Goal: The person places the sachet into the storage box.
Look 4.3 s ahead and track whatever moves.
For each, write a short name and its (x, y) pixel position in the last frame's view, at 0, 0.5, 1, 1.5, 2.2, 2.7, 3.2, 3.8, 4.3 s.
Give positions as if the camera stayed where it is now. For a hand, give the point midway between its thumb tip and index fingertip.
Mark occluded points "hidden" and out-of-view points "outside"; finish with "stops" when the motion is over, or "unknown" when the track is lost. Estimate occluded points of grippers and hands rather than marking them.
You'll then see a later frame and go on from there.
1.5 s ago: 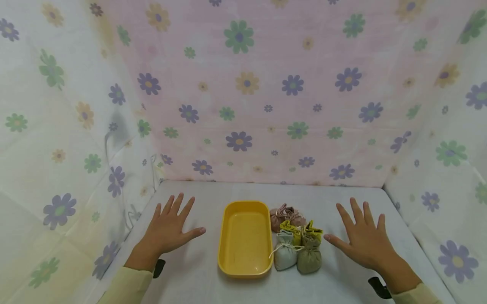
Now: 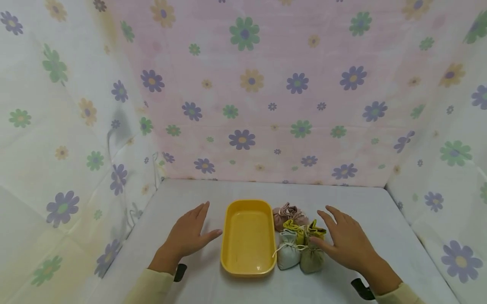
pale blue sachet: (288, 253) (288, 253) (288, 253) (288, 253) (288, 253) (285, 249) (282, 242) (277, 233) (264, 223)
left hand: (210, 216) (216, 218) (223, 224) (220, 222) (219, 223) (218, 223) (219, 223) (218, 223) (220, 216)
right hand: (309, 224) (297, 232) (289, 237) (285, 238) (285, 239) (283, 235) (282, 228) (277, 218) (262, 209)

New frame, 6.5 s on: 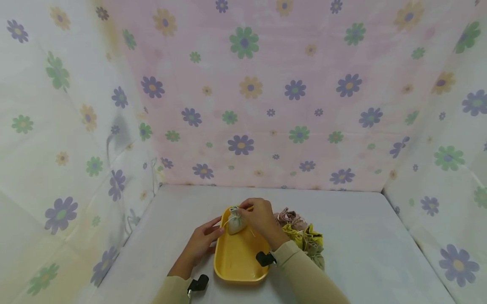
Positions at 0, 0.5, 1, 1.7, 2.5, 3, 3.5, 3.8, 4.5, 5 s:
right hand: (232, 210) (234, 209) (244, 212) (265, 222) (293, 236) (304, 243) (308, 245) stops

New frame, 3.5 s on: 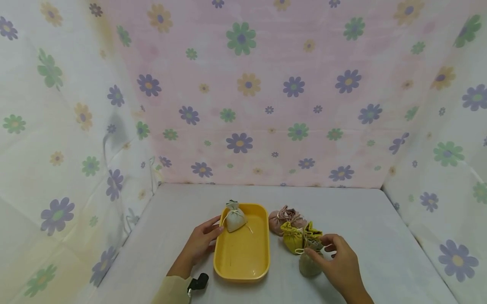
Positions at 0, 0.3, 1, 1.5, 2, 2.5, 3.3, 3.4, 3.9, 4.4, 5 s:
olive green sachet: (309, 262) (309, 261) (309, 262) (305, 260) (301, 257) (297, 254) (287, 249) (285, 248) (281, 240) (273, 234) (262, 227)
right hand: (308, 243) (307, 243) (307, 244) (306, 246) (303, 243) (298, 240) (286, 234) (284, 232) (278, 224) (271, 216) (260, 211)

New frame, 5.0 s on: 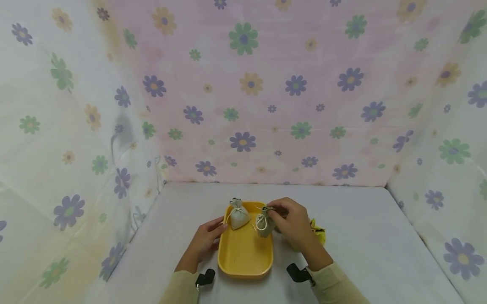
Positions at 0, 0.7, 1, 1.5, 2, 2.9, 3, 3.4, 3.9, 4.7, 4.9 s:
right hand: (263, 209) (260, 201) (258, 203) (255, 204) (253, 204) (266, 209) (268, 210) (279, 216) (287, 225) stops

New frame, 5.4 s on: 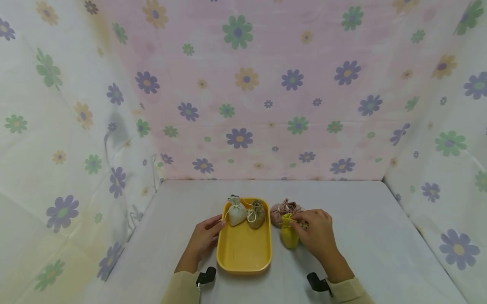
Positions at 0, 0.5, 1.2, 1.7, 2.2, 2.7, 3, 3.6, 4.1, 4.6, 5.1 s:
yellow sachet: (289, 233) (286, 229) (280, 220) (272, 219) (261, 219) (255, 219) (251, 220) (246, 222) (244, 225) (238, 227) (236, 229)
right hand: (285, 221) (283, 217) (277, 208) (268, 207) (257, 206) (250, 208) (245, 210) (239, 212) (238, 212) (233, 213) (229, 216)

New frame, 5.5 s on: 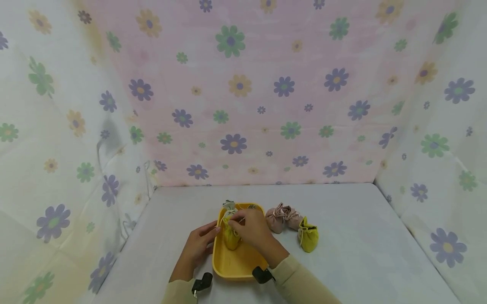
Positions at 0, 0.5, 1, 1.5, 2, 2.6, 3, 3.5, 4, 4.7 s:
right hand: (224, 222) (239, 222) (257, 220) (280, 220) (296, 221) (299, 224) stops

